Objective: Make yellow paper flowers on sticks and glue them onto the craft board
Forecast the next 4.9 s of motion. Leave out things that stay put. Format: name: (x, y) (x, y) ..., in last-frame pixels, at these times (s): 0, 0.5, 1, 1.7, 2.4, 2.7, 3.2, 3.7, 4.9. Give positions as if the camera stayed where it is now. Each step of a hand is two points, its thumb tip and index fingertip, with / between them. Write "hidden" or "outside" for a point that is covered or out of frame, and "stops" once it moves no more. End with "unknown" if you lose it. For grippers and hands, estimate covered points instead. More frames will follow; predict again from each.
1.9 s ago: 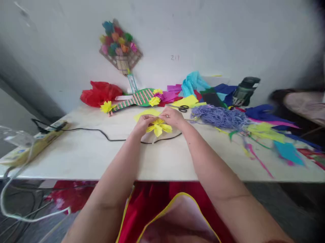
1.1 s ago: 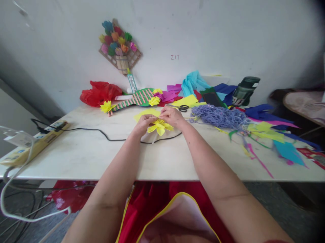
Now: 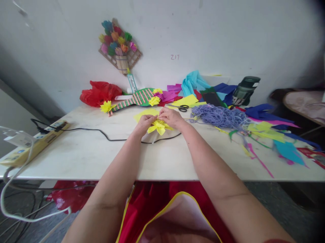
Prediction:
left hand: (159, 116)/(157, 122) (160, 117)/(156, 122) (161, 118)/(157, 122) (162, 119)/(158, 122) (162, 118)/(158, 123) (162, 118)/(158, 122) (161, 117)/(158, 122) (162, 118)/(160, 121) (155, 115)/(155, 112)

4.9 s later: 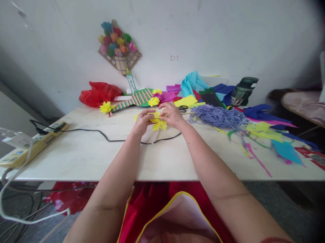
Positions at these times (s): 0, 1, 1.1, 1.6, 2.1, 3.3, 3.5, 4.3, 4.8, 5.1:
left hand: (154, 115)/(155, 112) (158, 118)/(153, 121) (157, 119)/(153, 121) (156, 117)/(153, 119) (155, 118)/(153, 119) (154, 112)/(154, 118) (155, 112)/(153, 119) (159, 116)/(156, 120) stops

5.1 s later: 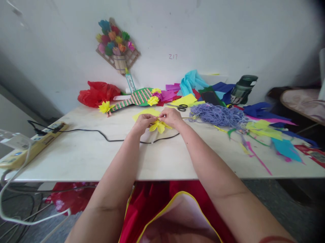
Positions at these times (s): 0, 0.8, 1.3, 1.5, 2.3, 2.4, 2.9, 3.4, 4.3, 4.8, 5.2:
thin wooden stick: (184, 118) (186, 118) (186, 116) (186, 115) (191, 114) (191, 114) (189, 118) (189, 118) (187, 114) (189, 118) (187, 116)
right hand: (160, 118)/(159, 118) (160, 118)/(159, 119) (162, 118)/(161, 119) (162, 117)/(160, 119) (164, 113)/(162, 111) (164, 113)/(163, 110) (162, 117)/(159, 117) (161, 118)/(160, 119) stops

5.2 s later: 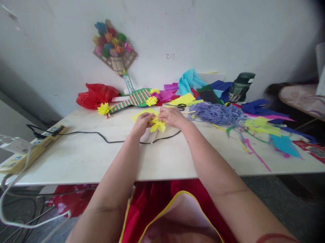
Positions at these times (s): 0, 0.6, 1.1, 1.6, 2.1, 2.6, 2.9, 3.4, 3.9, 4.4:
left hand: (155, 114)/(153, 117) (154, 120)/(152, 121) (153, 122)/(152, 120) (157, 117)/(156, 118) (156, 119)/(155, 119) (157, 116)/(155, 116) (157, 116)/(155, 116) (158, 118)/(156, 117) (153, 119)/(155, 118) (154, 120)/(154, 117)
right hand: (159, 118)/(159, 120) (157, 120)/(155, 122) (156, 120)/(154, 122) (159, 117)/(159, 118) (159, 116)/(158, 118) (162, 111)/(159, 111) (161, 113)/(159, 112) (159, 116)/(157, 116) stops

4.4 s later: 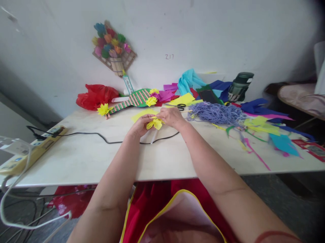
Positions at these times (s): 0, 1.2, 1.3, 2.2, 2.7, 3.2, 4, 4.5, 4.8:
yellow paper flower: (155, 123) (156, 120) (156, 120) (154, 116) (154, 116) (153, 115) stops
white hot glue gun: hidden hidden hidden (168, 120) (168, 120) (163, 120) (169, 105) (167, 107) (167, 108)
thin wooden stick: (184, 113) (189, 114) (189, 114) (169, 106) (200, 116) (198, 130) stops
left hand: (154, 120)/(154, 117) (154, 119)/(153, 115) (154, 119)/(153, 115) (150, 112)/(148, 113) stops
right hand: (158, 117)/(157, 118) (161, 115)/(159, 114) (161, 115)/(159, 114) (175, 109)/(173, 111) (180, 113)/(179, 113) (166, 124)/(166, 117) (166, 115)/(172, 116) (163, 117)/(170, 117) (162, 117)/(168, 117)

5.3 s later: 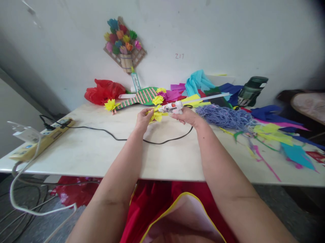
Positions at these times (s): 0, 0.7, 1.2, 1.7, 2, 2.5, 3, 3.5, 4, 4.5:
white hot glue gun: (174, 107) (174, 107) (175, 107) (182, 99) (179, 104) (169, 118) (171, 120) stops
left hand: (156, 109)/(153, 110) (156, 109)/(154, 110) (156, 110)/(153, 110) (154, 108)/(151, 109) (150, 106)/(147, 107) (154, 108)/(152, 107) (159, 112)/(157, 111) (157, 110)/(155, 110) stops
right hand: (169, 116)/(175, 116) (168, 117)/(175, 117) (170, 117)/(177, 117) (176, 106)/(181, 108) (176, 111)/(179, 108) (174, 122)/(171, 115) (173, 123)/(171, 117) (178, 118)/(175, 113) (186, 121)/(188, 117) (188, 118)/(188, 117)

